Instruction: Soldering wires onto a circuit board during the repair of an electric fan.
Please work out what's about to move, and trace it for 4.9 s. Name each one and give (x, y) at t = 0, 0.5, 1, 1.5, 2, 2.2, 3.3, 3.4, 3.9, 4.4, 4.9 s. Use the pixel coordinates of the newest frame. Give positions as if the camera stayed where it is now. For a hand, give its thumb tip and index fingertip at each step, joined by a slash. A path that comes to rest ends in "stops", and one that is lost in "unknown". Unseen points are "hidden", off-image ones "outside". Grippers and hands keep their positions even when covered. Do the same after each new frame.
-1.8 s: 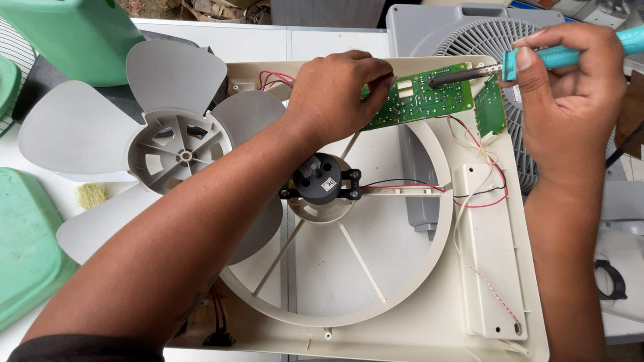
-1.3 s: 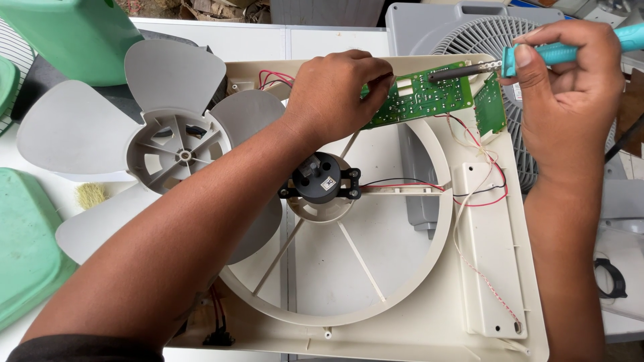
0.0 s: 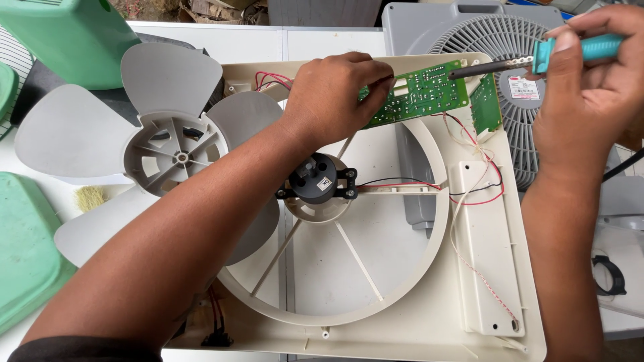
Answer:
teal-handled soldering iron: (548, 55) (544, 56) (539, 52) (534, 57) (540, 53) (537, 55) (533, 57) (537, 53) (538, 52) (534, 56) (532, 59)
right hand: (571, 29)/(579, 29) (566, 30)/(574, 30) (531, 35)/(547, 31) (520, 40)/(528, 41) (535, 35)/(547, 36) (531, 37)/(539, 36) (523, 40)/(531, 39) (538, 33)/(547, 35) (539, 34)/(550, 35) (524, 39)/(533, 39) (516, 44)/(526, 44)

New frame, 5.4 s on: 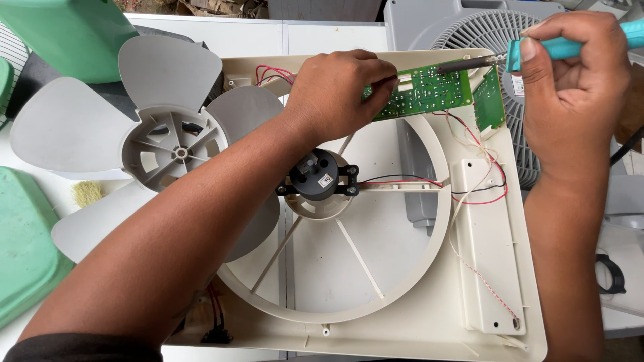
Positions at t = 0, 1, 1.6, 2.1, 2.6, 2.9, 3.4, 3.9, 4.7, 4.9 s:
right hand: (530, 35)/(538, 34) (530, 34)/(538, 34) (530, 34)/(538, 34) (530, 34)/(538, 34) (531, 34)/(541, 32) (533, 33)/(542, 32) (552, 28)/(560, 31) (550, 29)/(557, 31) (530, 37)/(538, 36) (526, 38)/(535, 37)

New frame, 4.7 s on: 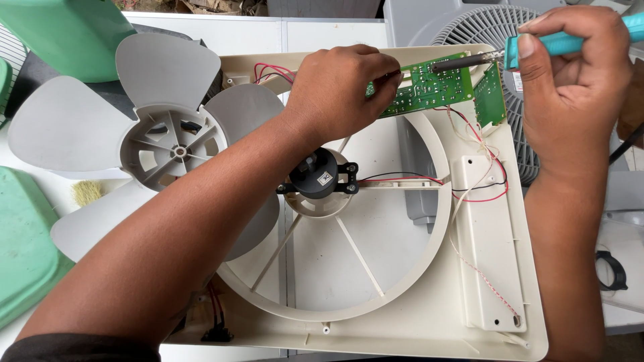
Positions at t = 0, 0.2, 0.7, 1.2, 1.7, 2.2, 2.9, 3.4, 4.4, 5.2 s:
left hand: (392, 76)/(389, 81) (393, 75)/(387, 81) (390, 74)/(382, 83) (390, 75)/(382, 84) (391, 76)/(384, 82) (390, 74)/(383, 81) (392, 71)/(389, 77) (393, 73)/(386, 79) (384, 71)/(381, 78) (382, 79)/(376, 87)
right hand: (530, 31)/(539, 30) (527, 32)/(536, 31) (542, 26)/(553, 25) (540, 28)/(551, 23) (534, 30)/(540, 28) (529, 31)/(535, 32) (537, 27)/(550, 24) (538, 27)/(549, 25) (561, 23)/(571, 18) (531, 32)/(547, 28)

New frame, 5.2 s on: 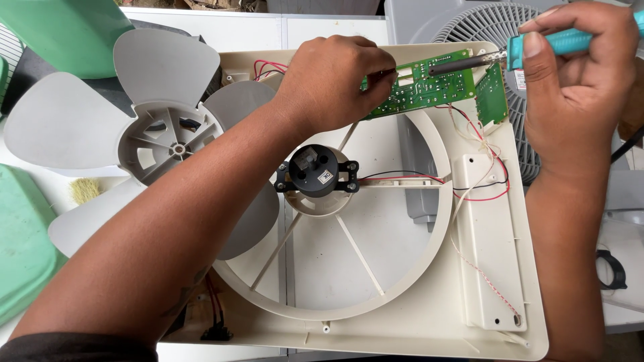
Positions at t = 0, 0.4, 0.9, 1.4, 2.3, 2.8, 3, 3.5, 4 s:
teal-handled soldering iron: (538, 47) (533, 49) (531, 47) (532, 49) (539, 47) (532, 49) (531, 49) (518, 23) outside
long green circuit board: (412, 85) (412, 86) (410, 86) (410, 87) (401, 88) (399, 89) (398, 88) (379, 77) (384, 83)
left hand: (383, 76)/(378, 84) (384, 78)/(378, 84) (385, 77)/(380, 84) (386, 76)/(379, 84) (351, 77)/(352, 81) (329, 69)/(327, 72) (329, 69)/(329, 69) (319, 62)/(317, 67) (321, 57)/(312, 59)
right hand: (536, 29)/(551, 24) (522, 36)/(535, 31) (522, 31)/(534, 26) (521, 32)/(534, 29) (520, 34)/(531, 27) (520, 35)/(530, 29) (518, 37)/(530, 30) (531, 0)/outside outside

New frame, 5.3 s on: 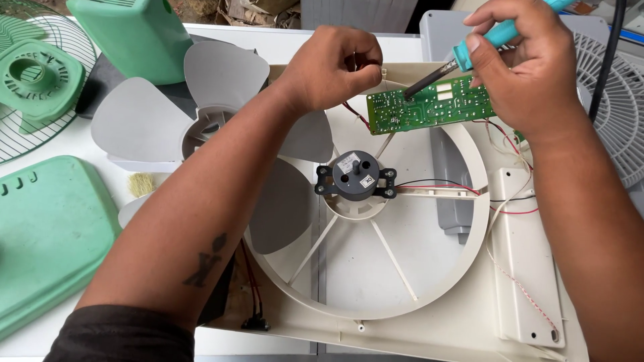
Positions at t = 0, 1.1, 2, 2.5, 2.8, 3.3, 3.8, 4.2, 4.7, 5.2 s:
teal-handled soldering iron: (483, 44) (492, 40) stops

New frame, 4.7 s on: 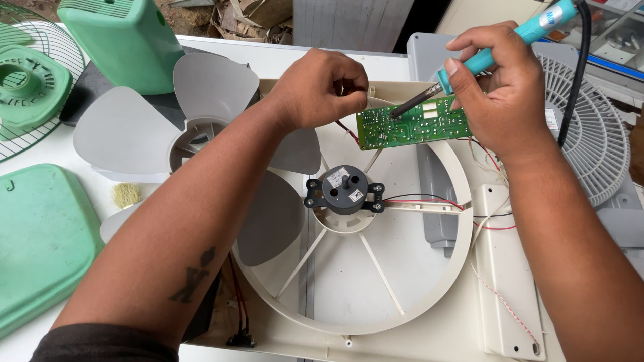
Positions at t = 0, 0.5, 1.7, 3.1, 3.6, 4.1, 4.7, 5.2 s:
teal-handled soldering iron: (478, 63) (476, 64) (473, 64) (473, 63) (461, 69) (448, 75) (445, 79) (452, 74)
left hand: (354, 98)/(354, 104) (355, 101)/(355, 105) (353, 105)/(353, 111) (352, 98)/(346, 101) (349, 96)/(339, 100) stops
right hand: (451, 61)/(453, 50) (449, 64)/(450, 51) (447, 63)/(448, 48) (448, 58)/(452, 43) (437, 67)/(440, 54) (422, 74)/(425, 59) (417, 83)/(419, 67) (426, 75)/(426, 61)

